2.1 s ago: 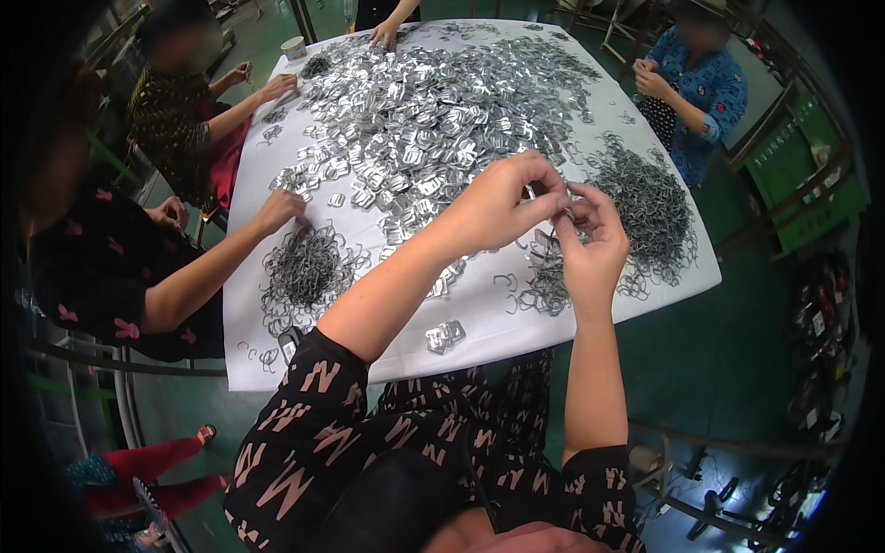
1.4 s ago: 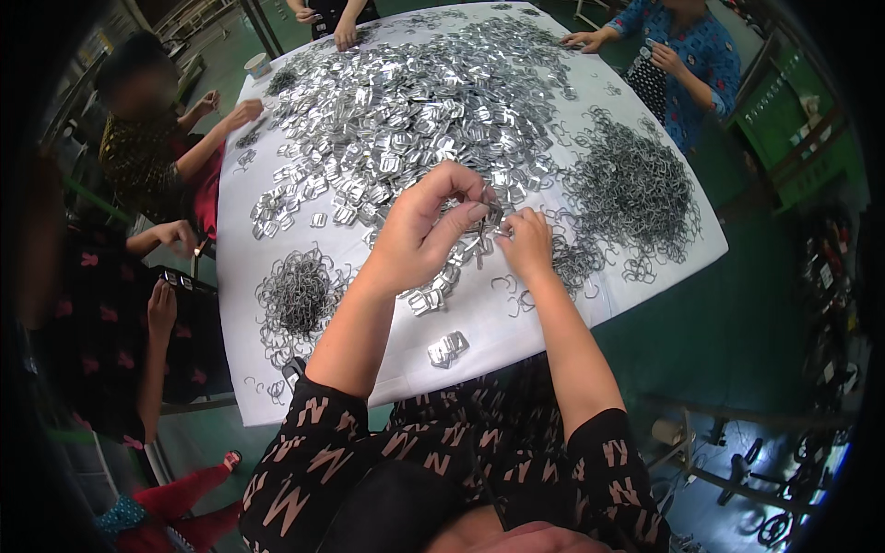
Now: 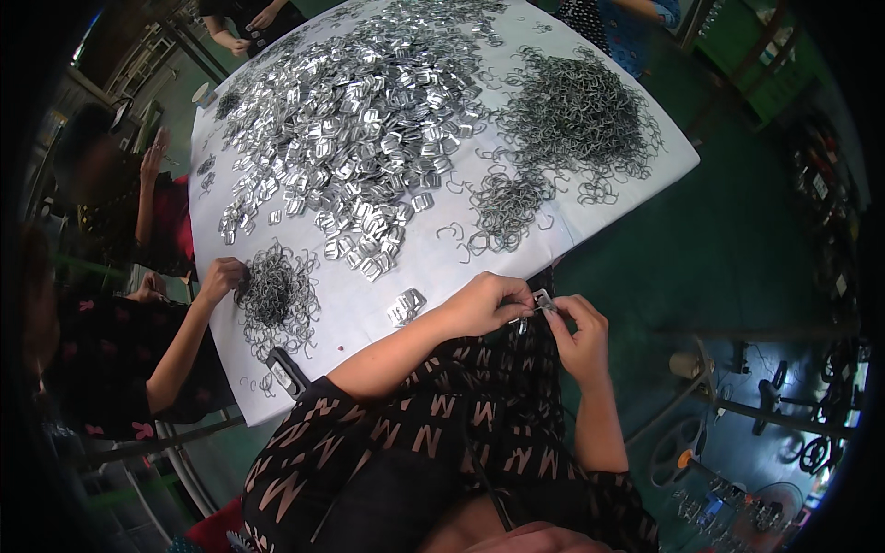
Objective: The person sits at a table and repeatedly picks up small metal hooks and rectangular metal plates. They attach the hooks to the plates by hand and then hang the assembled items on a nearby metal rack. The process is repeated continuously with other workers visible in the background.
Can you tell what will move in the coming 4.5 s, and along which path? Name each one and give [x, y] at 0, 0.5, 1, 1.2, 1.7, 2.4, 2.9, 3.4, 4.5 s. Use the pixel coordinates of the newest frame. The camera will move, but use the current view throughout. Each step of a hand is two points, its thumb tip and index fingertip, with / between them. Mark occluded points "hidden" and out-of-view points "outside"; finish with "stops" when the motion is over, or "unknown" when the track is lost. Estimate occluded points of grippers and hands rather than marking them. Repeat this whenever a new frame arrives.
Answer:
chain of metal plates and hooks: [531, 312] [528, 305] [510, 308] [512, 312] [498, 325] [491, 321] [502, 316] [504, 310] [499, 318]
slotted metal plate: hidden hidden hidden hidden [479, 242] [483, 250] [503, 304] hidden hidden
left hand: [526, 314]/[527, 307] [449, 199]/[447, 197] [501, 297]/[498, 293] [501, 311]/[503, 306] [502, 331]/[502, 324] [495, 327]/[494, 319] [500, 323]/[497, 317] [445, 239]/[444, 236] [500, 325]/[494, 318]
right hand: [550, 311]/[553, 305] [543, 310]/[546, 305] [528, 315]/[529, 310] [521, 316]/[522, 309] [488, 250]/[492, 242] [490, 254]/[493, 250] [513, 310]/[514, 303] [524, 315]/[522, 310] [524, 287]/[529, 282]

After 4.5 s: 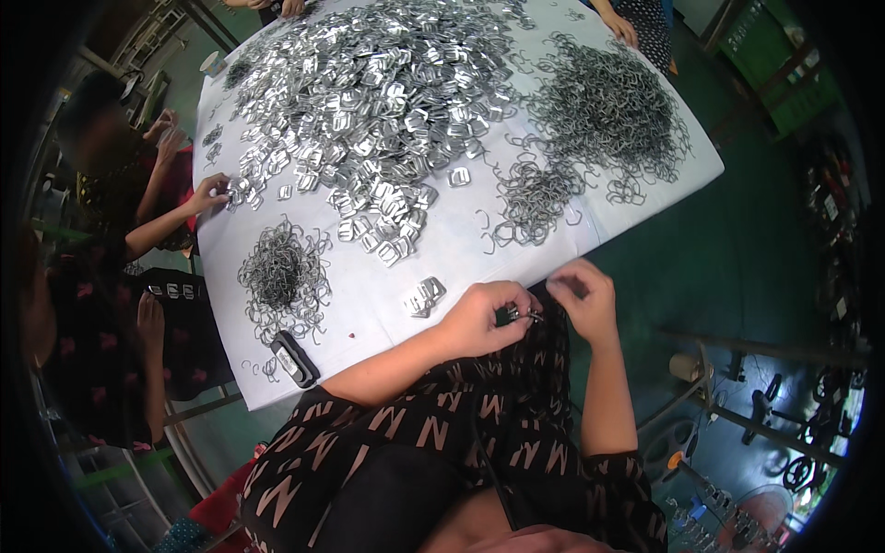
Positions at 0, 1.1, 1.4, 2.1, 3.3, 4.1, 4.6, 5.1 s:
chain of metal plates and hooks: [523, 315] [522, 309] [529, 304] [535, 297] [527, 307] [537, 320] stops
slotted metal plate: [459, 177] [539, 285] [532, 294] hidden hidden hidden hidden hidden
left hand: [523, 322]/[518, 315] [528, 319]/[522, 308] [525, 317]/[519, 307] [480, 259]/[477, 253] [514, 304]/[513, 297] [525, 327]/[527, 322] stops
right hand: [549, 284]/[554, 279] [541, 296]/[541, 289] [539, 301]/[539, 295] [549, 299]/[552, 296] [528, 309]/[532, 305] [514, 196]/[516, 174] [451, 174]/[452, 159] [482, 217]/[483, 200]

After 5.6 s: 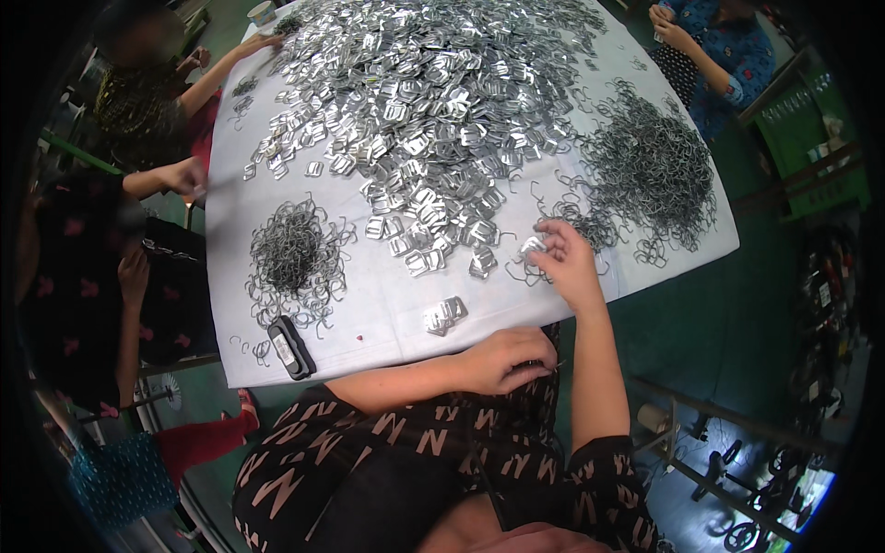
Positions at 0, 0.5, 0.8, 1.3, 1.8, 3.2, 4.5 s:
chain of metal plates and hooks: [552, 368] [557, 337] [554, 339] [556, 338] [547, 339] [539, 346] [560, 337]
slotted metal plate: [534, 246] [558, 323] [559, 331] hidden hidden hidden hidden
slotted metal plate: hidden hidden hidden hidden hidden [512, 273] [570, 336]
left hand: [543, 370]/[545, 365] [545, 348]/[546, 341] [541, 350]/[542, 342] [495, 241]/[490, 237] [531, 295]/[531, 286] [528, 349]/[529, 345] [511, 201]/[519, 178]
right hand: [527, 255]/[533, 242] [565, 328]/[566, 324] [566, 335]/[568, 333] [570, 344]/[571, 342] [560, 343]/[563, 340] [514, 275]/[519, 262] [575, 343]/[580, 344]

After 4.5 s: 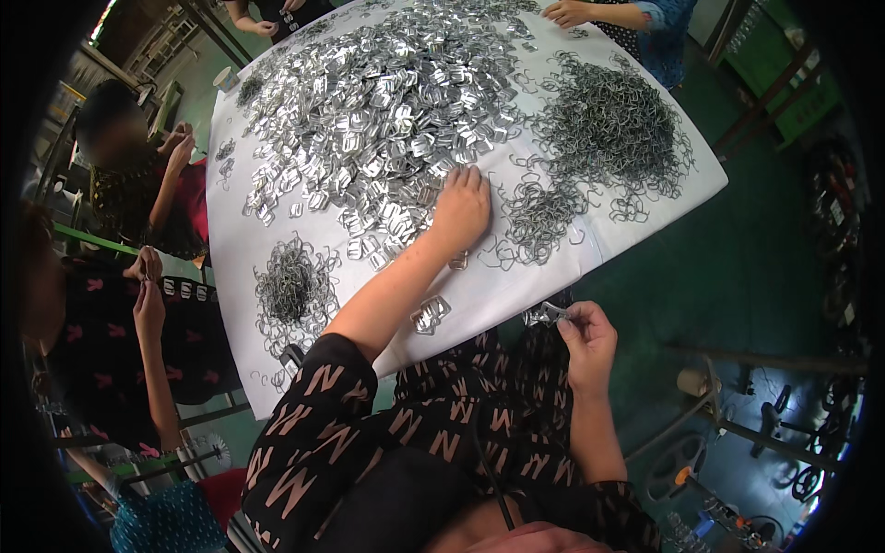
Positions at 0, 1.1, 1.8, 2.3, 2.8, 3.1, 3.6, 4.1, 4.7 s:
chain of metal plates and hooks: [543, 314] [550, 323] [541, 322] [536, 325] [534, 324] [535, 323] [536, 325] [535, 329] [504, 340]
left hand: [479, 196]/[482, 173] [460, 200]/[473, 196] [460, 179]/[460, 177] [488, 191]/[498, 185] [465, 175]/[476, 167] [495, 194]/[504, 192] [519, 233]/[515, 235] [521, 329]/[523, 323] [500, 344]/[502, 337]
right hand: [559, 317]/[566, 317] [560, 325]/[566, 327] [551, 327]/[557, 327] [546, 328]/[551, 329] [544, 328]/[549, 328] [546, 326]/[552, 326] [545, 327]/[551, 327] [542, 328]/[547, 327] [468, 264]/[477, 253]

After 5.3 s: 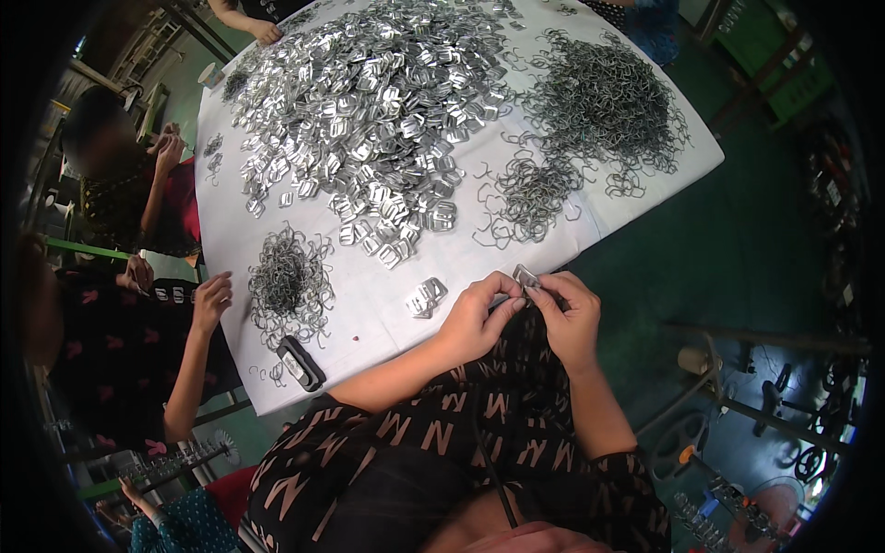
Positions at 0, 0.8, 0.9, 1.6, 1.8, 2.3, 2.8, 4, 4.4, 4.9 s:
chain of metal plates and hooks: [523, 293] [549, 286] [550, 286] [537, 296] [532, 302] [508, 312] [516, 289] [545, 290] [539, 294] [516, 309]
slotted metal plate: hidden hidden hidden hidden hidden [447, 213] [513, 265] hidden hidden hidden
left hand: [518, 303]/[514, 297] [473, 194]/[469, 194] [473, 193]/[468, 193] [527, 296]/[523, 290] [523, 300]/[520, 295] [499, 317]/[496, 310] [507, 297]/[503, 289] [486, 217]/[486, 217] [527, 293]/[525, 288] [503, 314]/[501, 307]
right hand: [534, 287]/[537, 280] [564, 289]/[567, 286] [564, 290]/[568, 286] [548, 299]/[552, 294] [540, 299]/[543, 296] [447, 221]/[450, 201] [521, 269]/[525, 270] [564, 293]/[568, 291] [550, 296]/[553, 295] [491, 261]/[494, 244]

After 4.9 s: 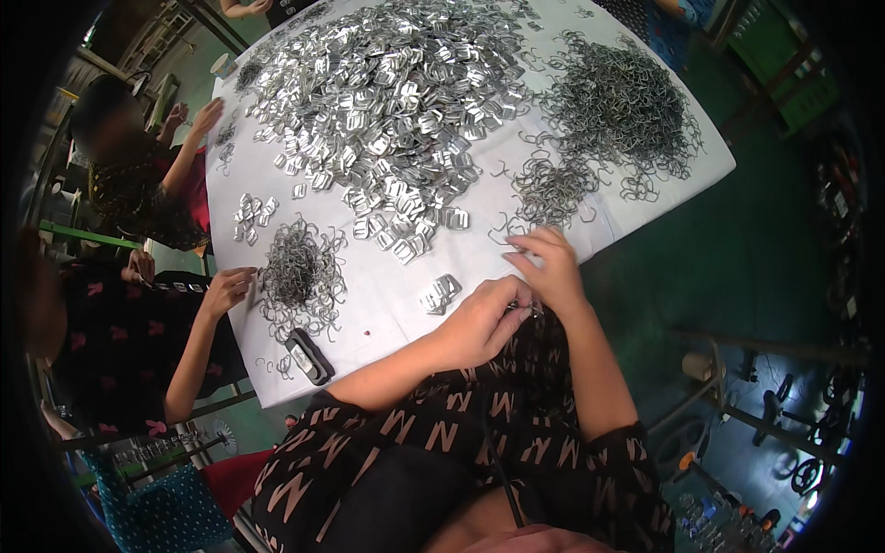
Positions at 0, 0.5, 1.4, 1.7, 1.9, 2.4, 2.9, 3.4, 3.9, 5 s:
chain of metal plates and hooks: [532, 308] [520, 299] [554, 281] [572, 280] [591, 274] [608, 276] [602, 333] [727, 439] hidden hidden
slotted metal plate: [456, 218] [505, 212] [564, 273] hidden hidden hidden hidden hidden hidden hidden
left hand: [519, 313]/[518, 306] [506, 297]/[505, 292] [526, 223]/[529, 218] [515, 147]/[514, 145] [513, 142]/[511, 139] [609, 262]/[608, 256] [640, 286]/[640, 281] [702, 339]/[713, 322] [675, 358]/[694, 337] [659, 347]/[674, 331]
right hand: [507, 259]/[511, 242] [506, 218]/[506, 219] [569, 278]/[576, 279] [588, 280]/[596, 278] [609, 273]/[616, 273] [622, 269]/[623, 272] [626, 293]/[633, 288] [775, 419]/[777, 416] unknown

